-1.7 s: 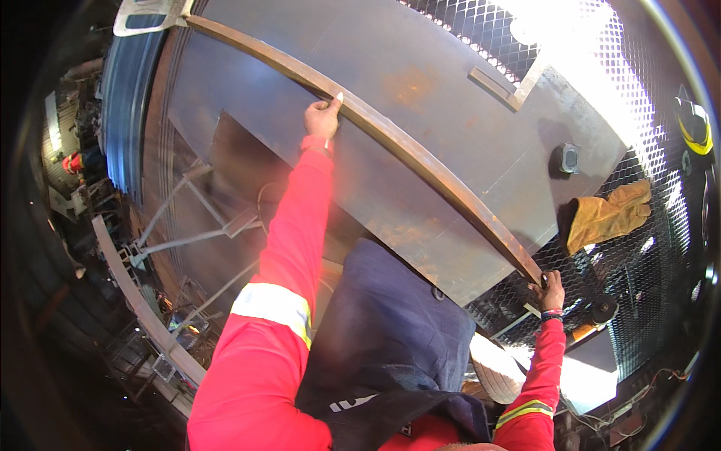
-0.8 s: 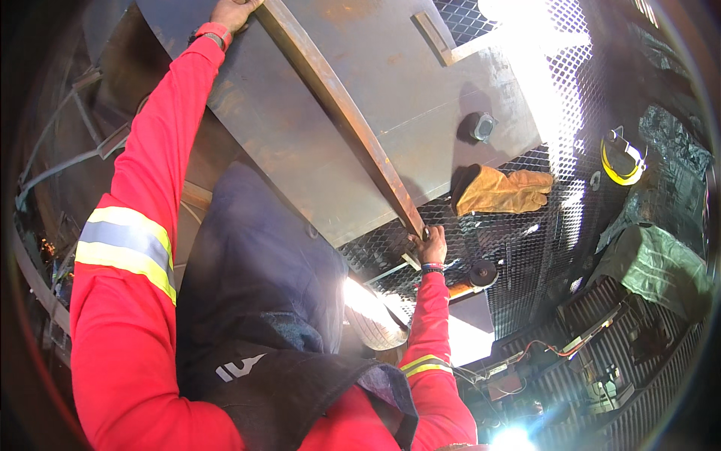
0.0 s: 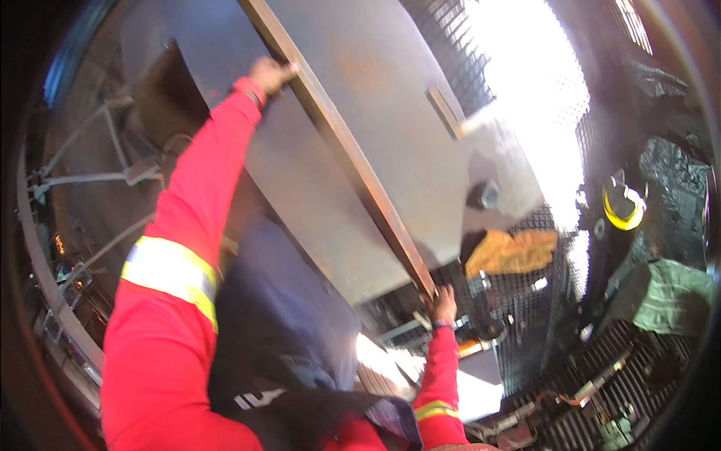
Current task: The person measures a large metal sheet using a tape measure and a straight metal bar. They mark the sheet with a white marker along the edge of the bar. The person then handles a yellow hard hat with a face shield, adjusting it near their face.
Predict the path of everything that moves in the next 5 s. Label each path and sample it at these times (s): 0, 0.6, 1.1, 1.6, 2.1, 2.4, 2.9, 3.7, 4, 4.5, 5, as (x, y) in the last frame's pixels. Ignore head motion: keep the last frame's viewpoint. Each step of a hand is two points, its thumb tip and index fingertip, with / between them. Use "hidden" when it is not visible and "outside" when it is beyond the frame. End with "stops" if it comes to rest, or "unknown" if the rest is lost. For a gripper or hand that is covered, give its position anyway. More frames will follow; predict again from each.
long rusty metal bar: (321, 107) (311, 80) (327, 104) (270, 29) (249, 13) (261, 27) (297, 78) (333, 131) (398, 188) (387, 199) (398, 225)
white marker: (436, 294) (435, 295) (467, 256) (326, 3) outside outside (343, 111) (442, 309) (442, 291) hidden hidden
left hand: (302, 67)/(288, 78) (301, 67)/(286, 72) (300, 69)/(286, 76) (311, 85)/(299, 77) (325, 97)/(301, 85) (328, 92)/(302, 81) (308, 76)/(298, 73) (290, 57)/(273, 61) (301, 56)/(274, 59) (288, 59)/(282, 63) (277, 74)/(276, 75)
right hand: (422, 298)/(437, 290) (422, 298)/(436, 291) (470, 249)/(470, 250) (335, 17)/(336, 6) outside outside (354, 130)/(355, 125) (439, 310)/(443, 308) (432, 289)/(444, 285) (392, 304)/(408, 293) (360, 333)/(379, 336)

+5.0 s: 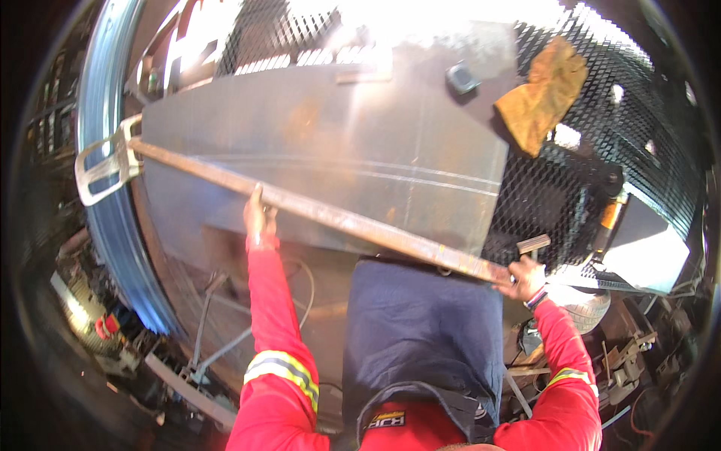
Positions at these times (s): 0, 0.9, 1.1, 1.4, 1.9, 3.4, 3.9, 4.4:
long rusty metal bar: (310, 210) (492, 75) (510, 52) (500, 47) (508, 49) stops
white marker: hidden hidden hidden hidden hidden (562, 212) (577, 185) (577, 185)
left hand: (259, 186)/(263, 185) (477, 45)/(452, 29) (433, 155)/(425, 128) (357, 328)/(348, 326) (372, 332)/(375, 328) (386, 355)/(382, 351) (425, 349)/(421, 346) (408, 305)/(403, 302)
right hand: (498, 287)/(516, 275) (541, 279)/(547, 277) (549, 246)/(556, 240) (532, 236)/(536, 232) (518, 249)/(526, 244) (546, 211)/(548, 209) (543, 212)/(557, 204) (554, 232)/(555, 224)

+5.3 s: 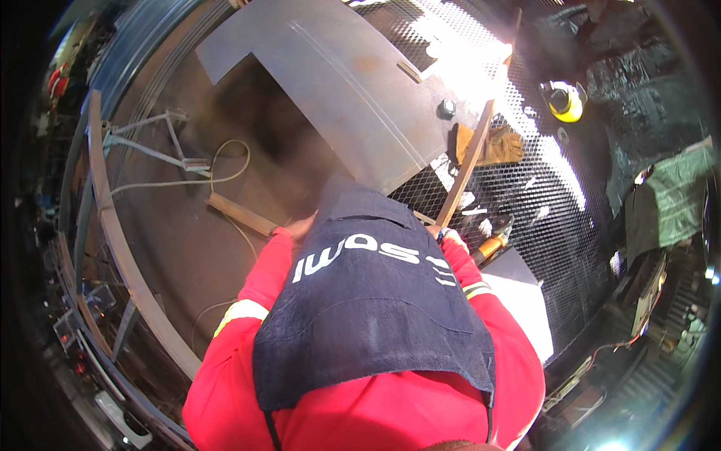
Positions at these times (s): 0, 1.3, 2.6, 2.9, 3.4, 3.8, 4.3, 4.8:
yellow face shield headgear: (566, 104) (566, 104) (462, 89) (421, 123) (262, 162) (280, 241) (305, 256) (296, 231)
clear face shield visor: (558, 92) (558, 92) (491, 67) (462, 73) (330, 91) (360, 153) (378, 183) (328, 141)
left hand: (315, 213)/(317, 225) (456, 136)/(451, 137) (440, 58)/(453, 52) (374, 83)/(387, 81) (347, 183)/(339, 113) (273, 129)/(319, 99) (303, 122)/(309, 149) (285, 168)/(302, 173)
right hand: (420, 232)/(419, 237) (505, 158)/(523, 164) (514, 160)/(525, 168) (510, 122)/(487, 91) (393, 122)/(390, 120) (417, 199)/(402, 185) (438, 202)/(425, 182) (366, 177)/(376, 154)

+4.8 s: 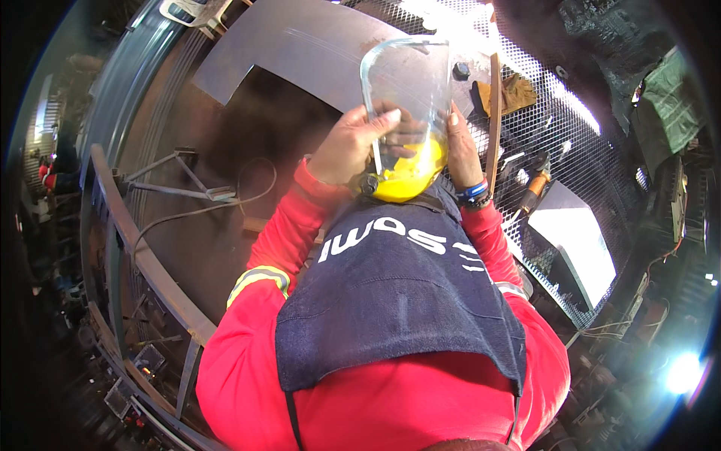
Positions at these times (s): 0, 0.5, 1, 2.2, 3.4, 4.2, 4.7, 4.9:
yellow face shield headgear: (408, 178) (417, 166) (416, 171) (425, 153) (439, 168) (429, 167) (390, 154) (388, 164)
clear face shield visor: (408, 92) (395, 83) (407, 90) (419, 82) (431, 86) (418, 85) (406, 58) (412, 66)
left hand: (392, 111)/(407, 115) (376, 107)/(393, 112) (385, 155)/(397, 171) (398, 145)/(411, 164) (405, 160)/(411, 173) (400, 157)/(406, 168) (305, 102)/(321, 107) (311, 101)/(331, 107)
right hand: (452, 117)/(446, 102) (418, 175)/(439, 122) (425, 178)/(442, 146) (415, 178)/(412, 166) (466, 153)/(477, 125) (462, 145)/(457, 128) (459, 135)/(448, 107) (463, 150)/(462, 110)

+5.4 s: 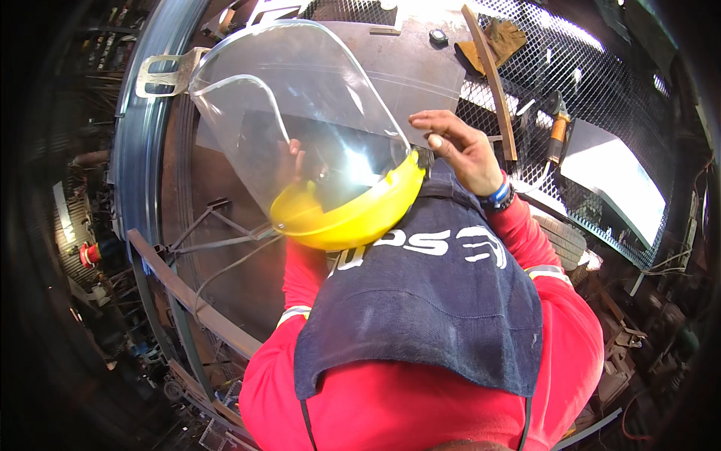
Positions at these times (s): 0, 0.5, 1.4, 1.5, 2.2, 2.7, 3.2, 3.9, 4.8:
yellow face shield headgear: (351, 212) (347, 205) (346, 221) (348, 217) (353, 214) (362, 235) (358, 218) (371, 209) (373, 194)
clear face shield visor: (299, 113) (311, 99) (299, 122) (300, 120) (306, 117) (304, 128) (310, 120) (342, 100) (348, 93)
left hand: (284, 148)/(295, 151) (313, 148)/(316, 145) (309, 144)/(318, 143) (309, 144)/(319, 144) (305, 141)/(320, 141) (261, 175)/(277, 171) (303, 150)/(324, 154) (312, 120)/(332, 133) (316, 118)/(347, 116)
right hand: (432, 140)/(419, 124) (409, 184)/(404, 160) (404, 202)/(398, 184) (413, 189)/(407, 171) (419, 173)/(428, 160) (426, 148)/(425, 151) (425, 170)/(419, 162) (435, 118)/(420, 109) (432, 126)/(421, 83)

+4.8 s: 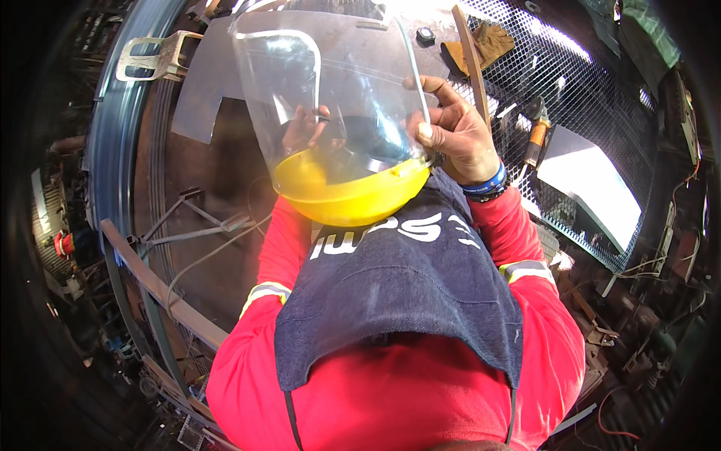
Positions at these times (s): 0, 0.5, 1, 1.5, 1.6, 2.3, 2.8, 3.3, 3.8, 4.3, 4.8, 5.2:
yellow face shield headgear: (351, 192) (349, 193) (348, 200) (348, 203) (353, 201) (359, 181) (402, 154) (433, 135) (443, 125) (454, 118) (458, 69) (567, 58)
clear face shield visor: (332, 88) (319, 85) (311, 93) (316, 93) (322, 90) (341, 74) (399, 46) (422, 33) (424, 26) (448, 27) (618, 98) (606, 169)
left hand: (295, 111)/(327, 111) (301, 112)/(320, 127) (298, 118)/(316, 141) (298, 115)/(325, 127) (301, 113)/(326, 126) (310, 110)/(350, 111) (319, 85)/(336, 94) (340, 73)/(366, 95) (341, 82)/(366, 90) (388, 114)/(392, 92) (439, 64)/(438, 70) (545, 47)/(548, 53)
right hand: (419, 127)/(409, 82) (407, 165)/(408, 129) (399, 185)/(401, 166) (403, 187)/(409, 146) (418, 167)/(419, 111) (442, 132)/(432, 86) (476, 84)/(459, 70) (504, 78)/(482, 65) (504, 65)/(484, 61) (517, 64)/(502, 59) (625, 144)/(623, 135) (610, 212)/(609, 204)

